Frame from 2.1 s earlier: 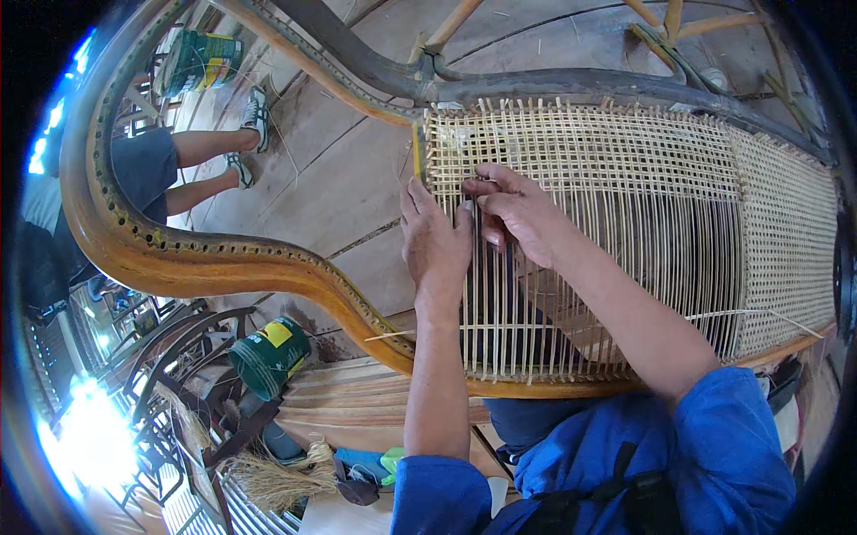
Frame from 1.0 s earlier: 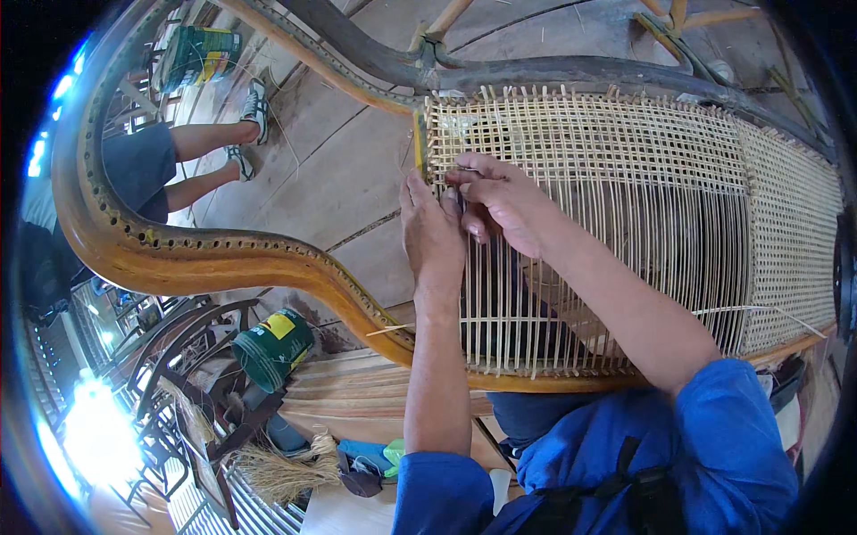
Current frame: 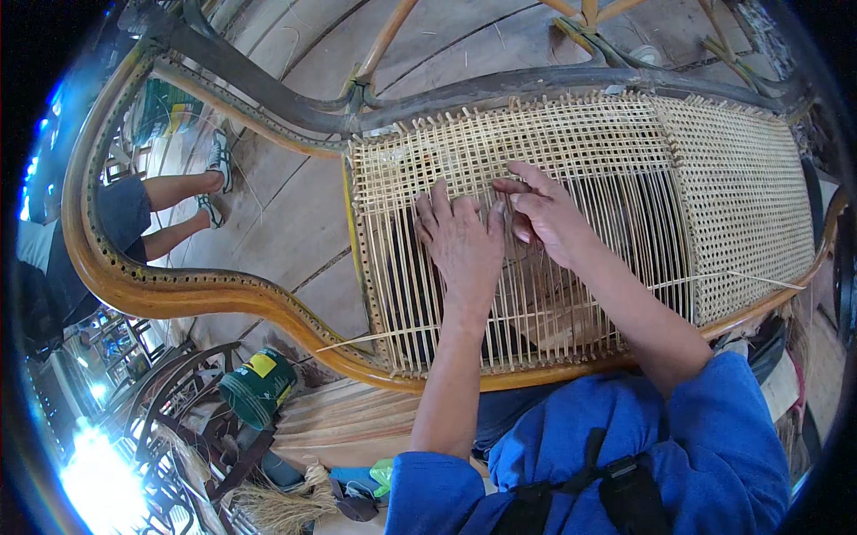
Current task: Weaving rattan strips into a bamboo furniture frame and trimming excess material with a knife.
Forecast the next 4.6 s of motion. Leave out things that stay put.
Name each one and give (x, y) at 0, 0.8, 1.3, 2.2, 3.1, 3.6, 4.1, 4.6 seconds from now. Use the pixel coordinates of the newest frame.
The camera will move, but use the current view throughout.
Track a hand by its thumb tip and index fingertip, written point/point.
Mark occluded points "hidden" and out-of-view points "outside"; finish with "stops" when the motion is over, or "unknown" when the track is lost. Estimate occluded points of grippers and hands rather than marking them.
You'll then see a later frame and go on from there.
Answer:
left hand: (491, 210)/(469, 208) (495, 209)/(460, 187) (484, 209)/(455, 185) (577, 202)/(548, 169) (657, 217)/(639, 193) (664, 203)/(638, 184) (563, 370)/(559, 358) (583, 460)/(593, 421)
right hand: (518, 200)/(509, 169) (518, 190)/(512, 166) (515, 203)/(511, 176) (601, 198)/(591, 172) (696, 198)/(688, 195) (699, 196)/(691, 191) (725, 243)/(717, 245) (707, 318)/(703, 315)

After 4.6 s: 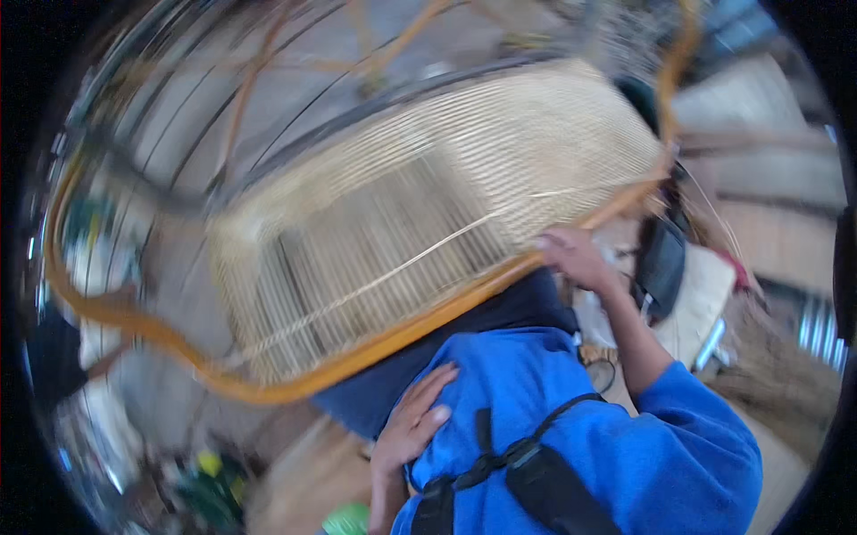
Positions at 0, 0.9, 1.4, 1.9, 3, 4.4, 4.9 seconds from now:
dark grey sponge: hidden hidden hidden hidden (427, 168) (335, 207) (292, 259)
left hand: (447, 409)/(452, 374) (339, 316)/(357, 290) (333, 332)/(355, 299) (357, 352)/(367, 321) (402, 370)/(408, 356) (297, 339)/(279, 329) (302, 339)/(282, 329)
right hand: (544, 244)/(545, 246) (619, 238)/(612, 241) (495, 163)/(494, 165) (495, 164)/(499, 162) (448, 198)/(424, 164) (361, 214)/(333, 205) (306, 241)/(283, 232)

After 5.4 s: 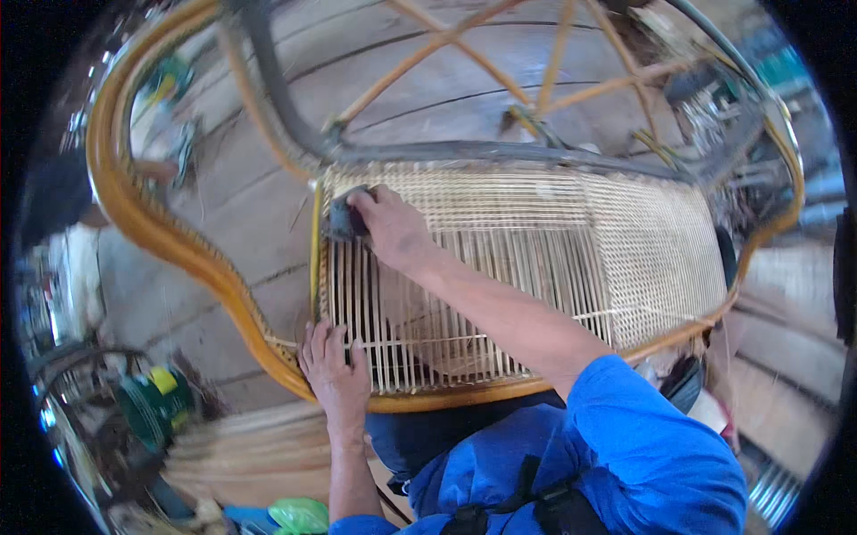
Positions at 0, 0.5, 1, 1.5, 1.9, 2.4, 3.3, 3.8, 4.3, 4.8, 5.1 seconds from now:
dark grey sponge: (349, 215) (564, 225) (680, 355) hidden hidden hidden hidden hidden hidden hidden hidden
pale rattan strip: (482, 334) (482, 334) (482, 334) (482, 334) (490, 305) (389, 326) (400, 311) (414, 315) stops
thin rattan strip: hidden hidden hidden hidden hidden hidden hidden hidden hidden (455, 473) outside
left hand: (353, 346)/(341, 329) (353, 348)/(347, 336) (505, 384)/(519, 356) (505, 355)/(504, 340) (300, 321)/(291, 311) (104, 323)/(103, 328) (60, 319)/(50, 310) (416, 427)/(424, 425) (444, 343)/(464, 338) (298, 518)/(346, 514) outside
right hand: (377, 233)/(363, 203) (574, 242)/(581, 215) (667, 362)/(688, 349) (660, 342)/(675, 331) (617, 305)/(620, 301) (635, 303)/(638, 308) (631, 292)/(633, 287) (583, 398)/(576, 393) (543, 408)/(537, 395) (515, 436)/(512, 429) (696, 407)/(691, 403)

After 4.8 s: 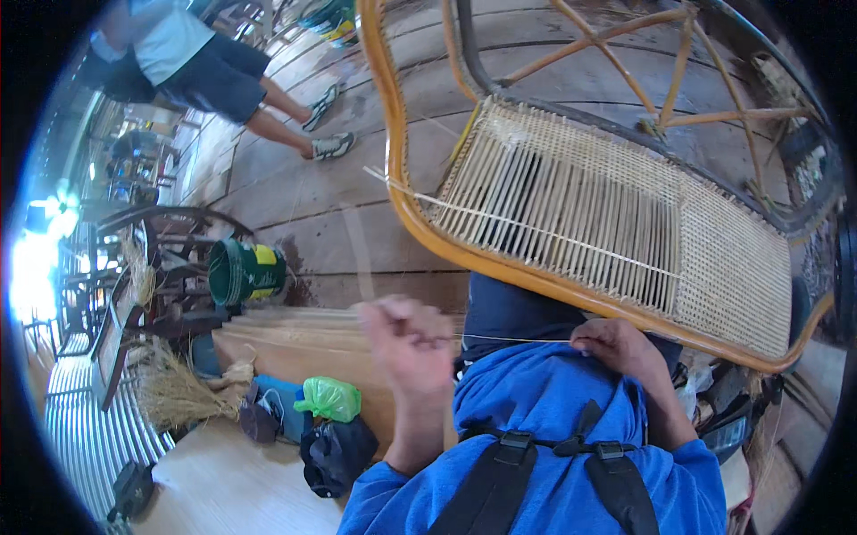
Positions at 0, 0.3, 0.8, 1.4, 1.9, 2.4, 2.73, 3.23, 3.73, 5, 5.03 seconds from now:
thin rattan strip: (516, 340) (571, 343) (663, 246) (663, 246) (663, 245) (677, 226) (675, 251) (672, 258) (673, 254) (658, 250) (661, 249)
left hand: (359, 309)/(406, 318) (225, 259)/(259, 242) (610, 250)/(596, 246) (592, 232)/(582, 234) (665, 231)/(651, 233) (646, 213)/(638, 218) (665, 248)/(655, 248) (660, 253)/(649, 260) (663, 252)/(655, 256) (649, 251)/(642, 257) (650, 248)/(642, 253)
right hand: (576, 350)/(575, 346) (745, 355)/(742, 357) (711, 253)/(712, 258) (791, 270)/(793, 259) (667, 258)/(664, 257) (703, 241)/(701, 248) (682, 253)/(681, 262) (685, 263)/(685, 270) (683, 262)/(684, 270) (674, 258)/(675, 262) (675, 257)/(676, 260)

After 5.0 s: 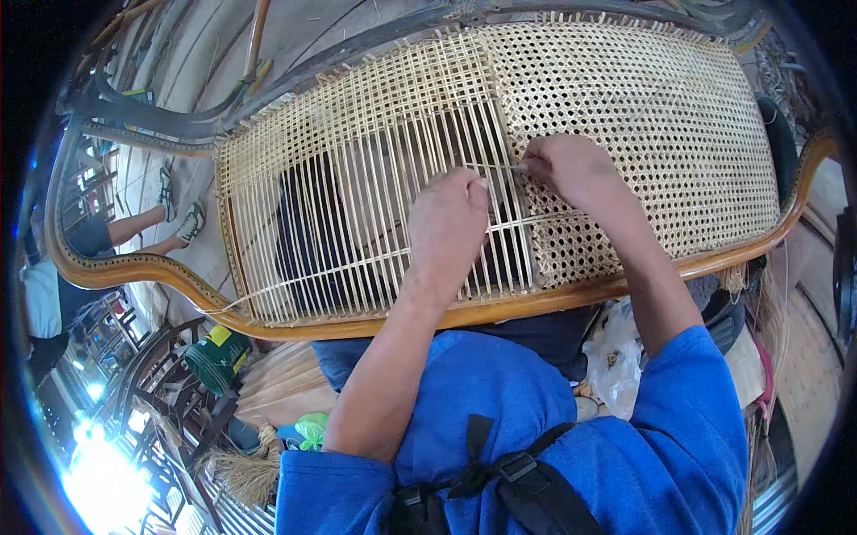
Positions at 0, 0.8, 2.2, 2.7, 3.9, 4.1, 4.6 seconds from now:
left hand: (472, 182)/(469, 191) (474, 177)/(472, 182) (476, 180)/(472, 184) (471, 175)/(469, 183) (463, 186)/(460, 196) (459, 187)/(458, 194) (448, 190)/(451, 196)
right hand: (531, 165)/(539, 163) (542, 163)/(544, 154) (542, 166)/(550, 162) (551, 159)/(556, 160) (547, 166)/(556, 167) (540, 163)/(550, 161) (543, 166)/(548, 163)

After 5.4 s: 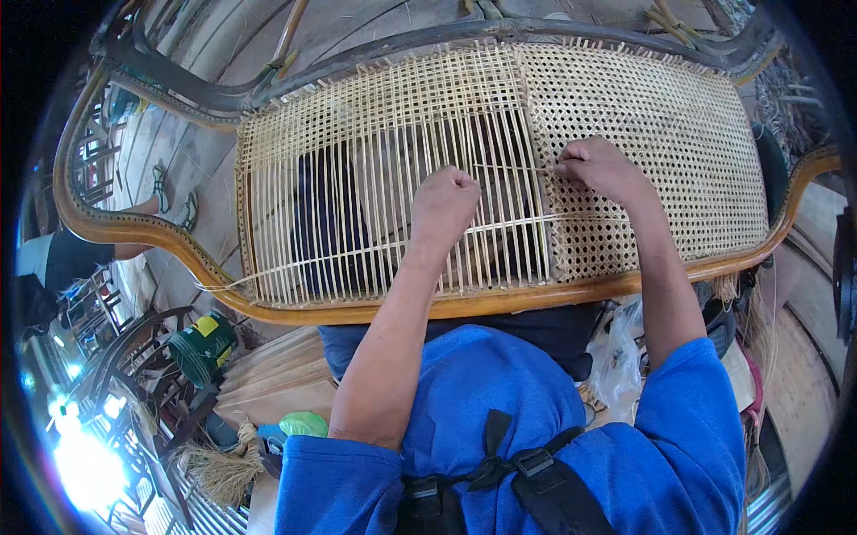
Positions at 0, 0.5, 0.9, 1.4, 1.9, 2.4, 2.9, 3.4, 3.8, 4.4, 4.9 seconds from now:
thin rattan strip: (516, 169) (508, 171) (500, 167) (503, 169) (498, 165) (489, 166) (393, 162) (370, 191) (444, 162) (458, 173) (457, 178)
left hand: (471, 183)/(465, 190) (465, 186)/(459, 193) (455, 186)/(450, 195) (448, 189)/(454, 197) (438, 185)/(440, 191) (435, 173)/(432, 172) (280, 214)/(282, 216) (330, 209)/(330, 209) (400, 161)/(395, 164) (438, 188)/(429, 188) (431, 187)/(430, 196)
right hand: (557, 171)/(563, 172) (554, 174)/(558, 171) (547, 164)/(555, 166) (549, 168)/(553, 167) (547, 164)/(550, 163) (531, 166)/(538, 162) (524, 138)/(530, 136) (411, 184)/(441, 185) (481, 168)/(486, 166) (476, 173)/(487, 170) (480, 173)/(492, 173)

